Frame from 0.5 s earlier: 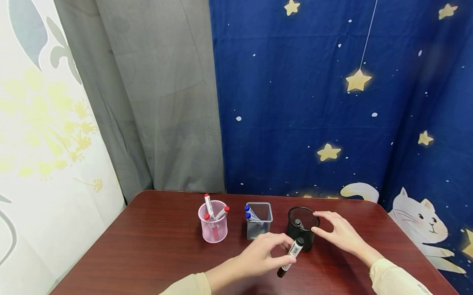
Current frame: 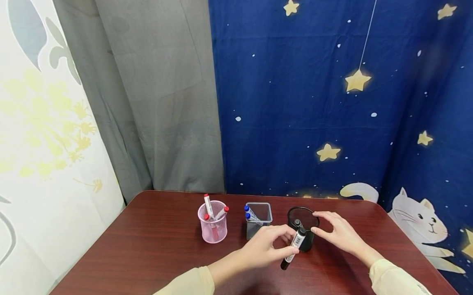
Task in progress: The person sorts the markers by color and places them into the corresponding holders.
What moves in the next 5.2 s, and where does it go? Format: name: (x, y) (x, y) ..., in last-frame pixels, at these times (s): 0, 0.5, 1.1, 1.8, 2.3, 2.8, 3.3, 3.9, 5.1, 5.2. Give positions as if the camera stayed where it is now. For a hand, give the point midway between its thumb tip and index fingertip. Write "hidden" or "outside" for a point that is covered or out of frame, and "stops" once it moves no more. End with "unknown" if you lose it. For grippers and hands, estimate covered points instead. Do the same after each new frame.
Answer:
black-capped white marker: (293, 248) (297, 240) (301, 228) (304, 218) (305, 209) (305, 204) (305, 201) (306, 200) (298, 216) (301, 218)
left hand: (295, 247) (297, 237) (300, 224) (305, 211) (306, 203) (307, 198) (306, 195) (307, 193) (301, 192) (301, 192)

